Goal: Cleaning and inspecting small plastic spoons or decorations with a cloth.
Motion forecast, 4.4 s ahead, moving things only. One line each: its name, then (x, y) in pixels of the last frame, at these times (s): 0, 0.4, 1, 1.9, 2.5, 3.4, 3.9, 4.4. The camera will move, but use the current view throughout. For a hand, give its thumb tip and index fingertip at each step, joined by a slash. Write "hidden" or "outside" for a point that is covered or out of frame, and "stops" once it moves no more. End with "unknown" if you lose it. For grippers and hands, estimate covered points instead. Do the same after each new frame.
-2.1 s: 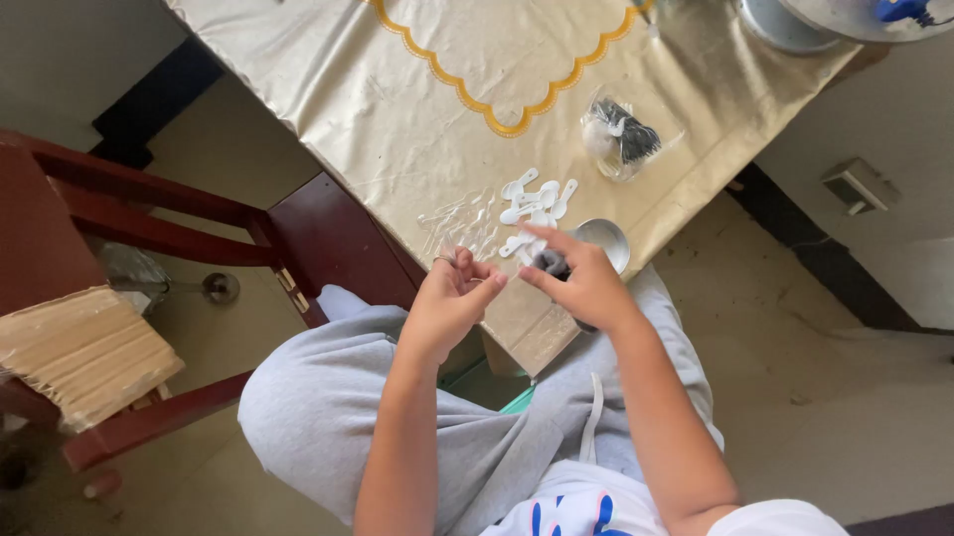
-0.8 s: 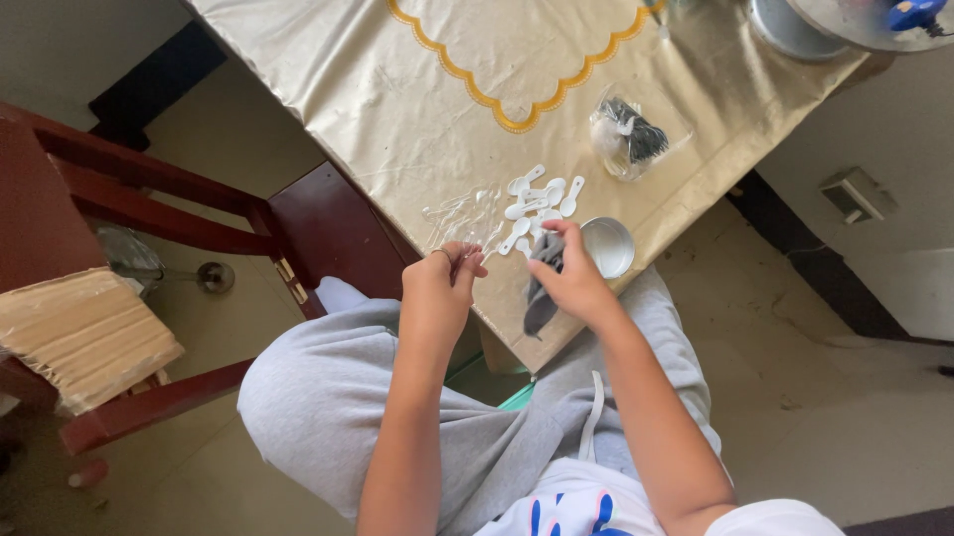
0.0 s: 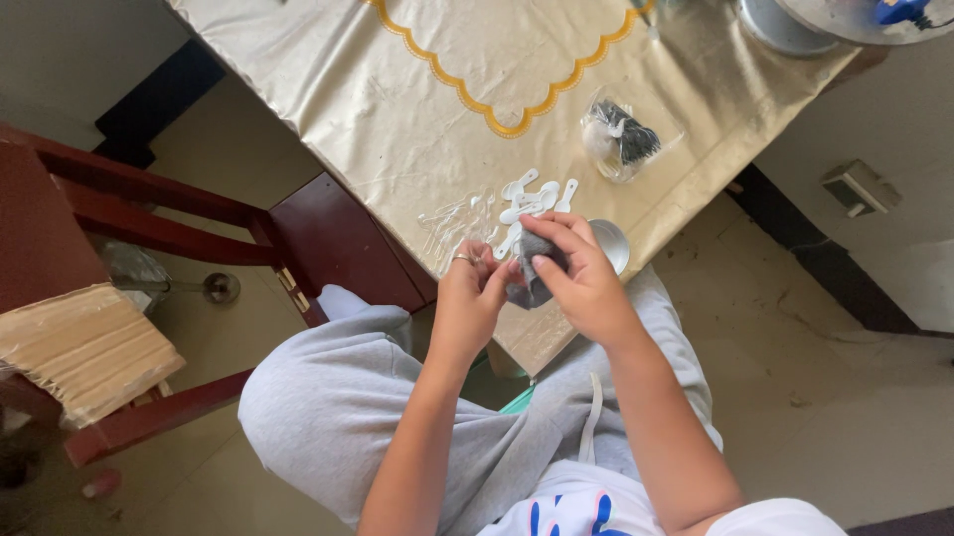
grey cloth: (534, 268) (535, 250) (528, 315) (526, 367) (538, 277) (504, 315) (494, 333) (508, 313)
clear plastic utensil: (504, 265) (518, 261) (503, 264) (485, 262) (516, 262) (455, 266) (417, 260) (405, 249)
left hand: (511, 261)/(498, 266) (529, 273)/(503, 279) (501, 263)/(486, 271) (497, 255)/(482, 271) (515, 272)/(511, 275) (486, 250)/(450, 258) (448, 240)/(417, 252) (420, 237)/(404, 252)
right hand: (539, 264)/(525, 223) (531, 253)/(541, 221) (511, 280)/(512, 289) (495, 343)/(506, 350) (549, 237)/(545, 262) (501, 277)/(481, 271) (484, 308)/(501, 322) (497, 276)/(506, 287)

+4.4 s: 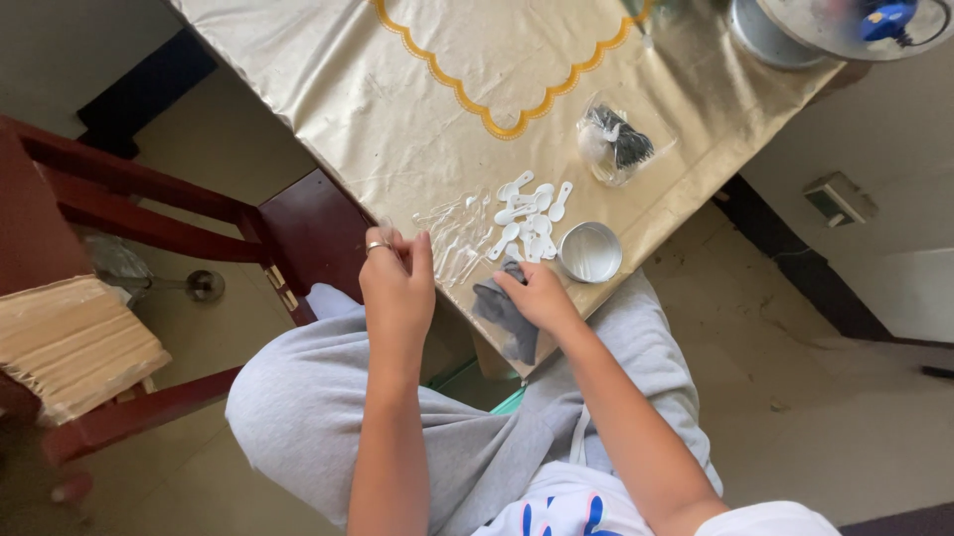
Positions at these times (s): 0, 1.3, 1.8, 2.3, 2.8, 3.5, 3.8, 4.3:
grey cloth: (505, 313) (532, 288) (528, 286) (535, 278) (541, 276) (532, 313) (520, 337) (522, 320)
clear plastic utensil: (405, 246) (513, 257) (509, 254) (513, 253) (517, 258) (475, 248) (487, 247) (508, 249)
left hand: (422, 234)/(405, 249) (519, 266)/(522, 257) (504, 254)/(512, 249) (505, 251)/(509, 255) (510, 259)/(514, 263) (464, 234)/(474, 238) (480, 241)/(486, 244) (505, 249)/(513, 240)
right hand: (495, 275)/(503, 286) (525, 244)/(526, 210) (514, 252)/(524, 220) (533, 239)/(542, 230) (534, 237)/(539, 231) (514, 271)/(520, 299) (496, 306)/(511, 324) (502, 291)/(500, 306)

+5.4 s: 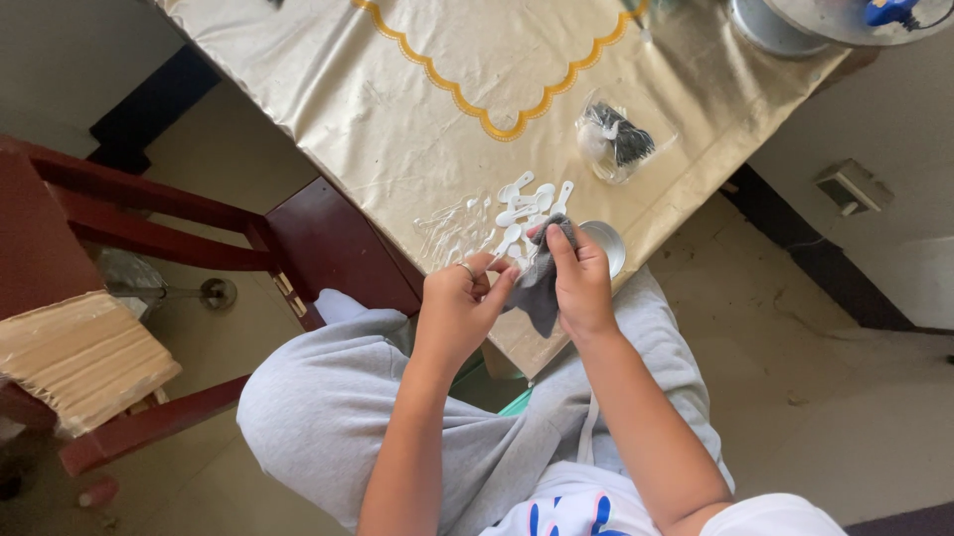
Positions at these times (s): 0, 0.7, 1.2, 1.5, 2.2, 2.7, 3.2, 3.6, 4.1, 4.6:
grey cloth: (541, 278) (510, 306) (508, 306) (515, 302) (494, 307) (504, 284) (489, 266) (506, 321) (502, 310) (519, 287)
clear plastic utensil: (514, 265) (454, 254) (455, 253) (475, 258) (465, 240) (463, 249) hidden hidden hidden (504, 249)
left hand: (515, 273)/(505, 271) (454, 237)/(443, 225) (428, 234)/(436, 211) (433, 234)/(437, 212) (445, 240)/(455, 222) (457, 248)/(460, 237) (469, 242)/(457, 229) (479, 240)/(463, 218) (478, 242)/(506, 237) (500, 252)/(497, 237)
right hand: (556, 230)/(537, 233) (483, 281)/(493, 287) (495, 259)/(496, 259) (514, 258)/(522, 244) (492, 260)/(515, 235) (518, 242)/(514, 229) (498, 260)/(485, 239) (497, 262)/(486, 262) (500, 263)/(491, 279) (525, 259)/(507, 260)

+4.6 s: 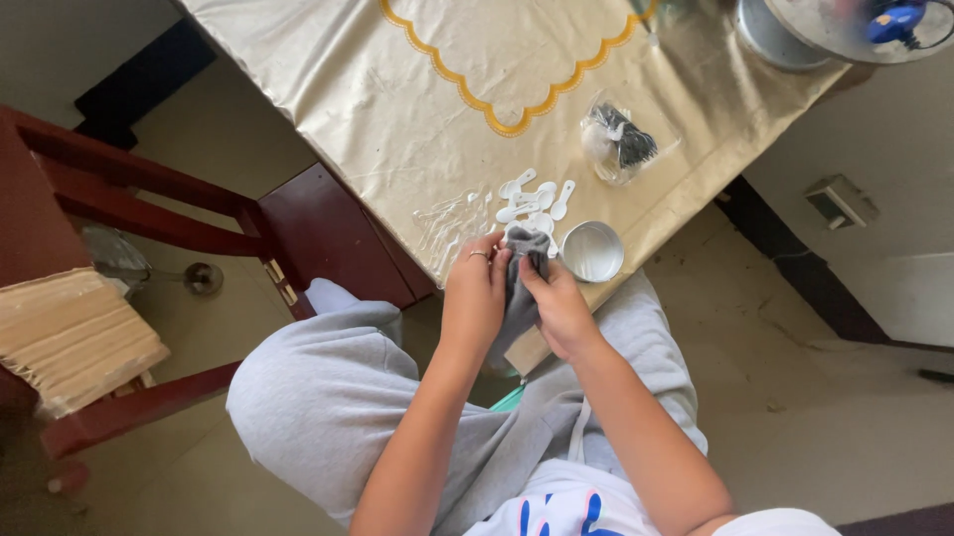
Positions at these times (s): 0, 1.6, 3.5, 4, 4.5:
grey cloth: (520, 286) (574, 295) stops
clear plastic utensil: (507, 247) (474, 227) hidden hidden hidden
left hand: (504, 250)/(501, 235) (480, 236)/(473, 227) (641, 402)/(669, 361) (612, 327)/(627, 302) (591, 252)/(591, 256)

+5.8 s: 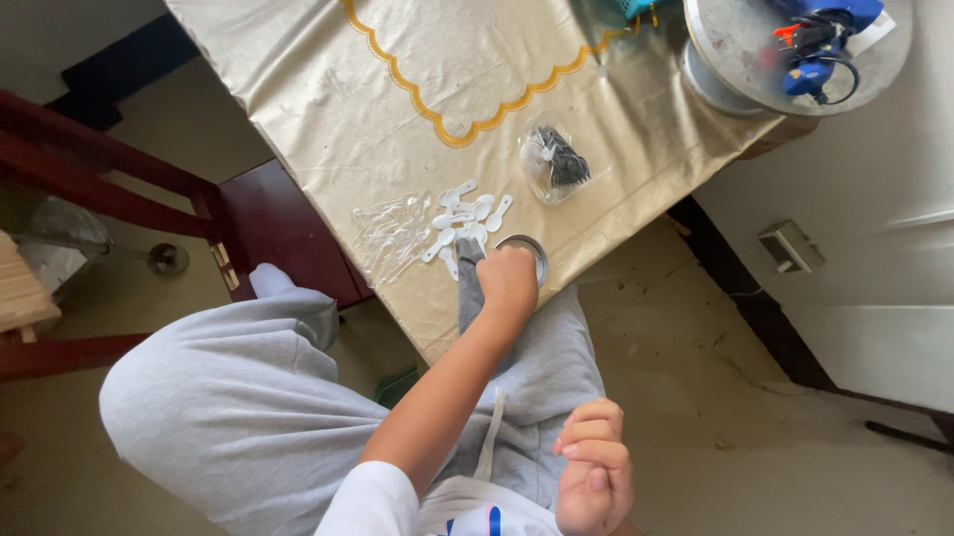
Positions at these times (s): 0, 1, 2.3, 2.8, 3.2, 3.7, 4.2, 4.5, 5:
clear plastic fork: (483, 249) (447, 214) (421, 225) (418, 239) (421, 231) (420, 230) (426, 233) (428, 229) (421, 221)
left hand: (517, 268)/(520, 271) (430, 249)/(444, 232) (406, 241)/(422, 233) (403, 236)/(423, 232) (392, 217)/(410, 212) (404, 225)/(422, 221) (409, 233)/(429, 228) (414, 241)/(432, 230) (409, 240)/(418, 233)
right hand: (596, 473)/(571, 449) (452, 225)/(450, 205) (437, 220)/(440, 208) (440, 221)/(444, 214) (456, 217)/(463, 210) (442, 224)/(449, 216) (450, 216)/(459, 201) (450, 215)/(452, 197) (430, 220)/(435, 199)

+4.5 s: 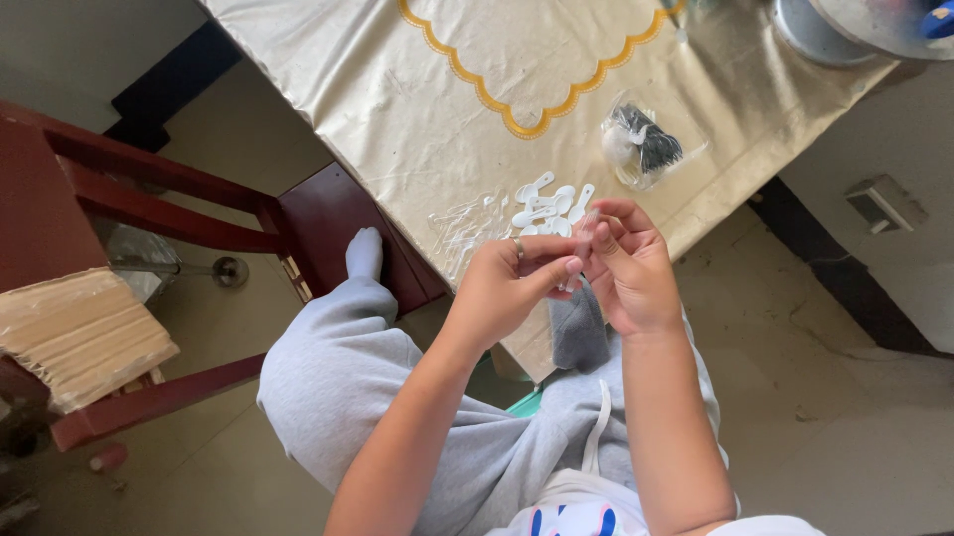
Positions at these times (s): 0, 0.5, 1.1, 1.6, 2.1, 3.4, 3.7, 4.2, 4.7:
grey cloth: (577, 320) (577, 320) (577, 320) (577, 320) (567, 309) (590, 250) (631, 244) (663, 269) (552, 219)
clear plastic fork: (581, 246) (574, 238) (556, 246) (566, 277) (511, 221) (533, 207) (514, 193) (523, 203) (550, 230)
left hand: (575, 262)/(586, 247) (570, 262)/(571, 251) (557, 259)/(550, 245) (565, 262)/(592, 275) (499, 198)/(520, 191) (527, 210)/(545, 202) (510, 201)/(527, 189) (526, 213)/(533, 206) (558, 233)/(561, 228)
right hand: (604, 229)/(600, 208) (585, 237)/(583, 212) (573, 232)/(574, 222) (593, 238)/(587, 232) (545, 257)/(558, 241) (615, 253)/(651, 211) (687, 240)/(708, 232) (724, 237)/(731, 260) (592, 232)/(588, 220)

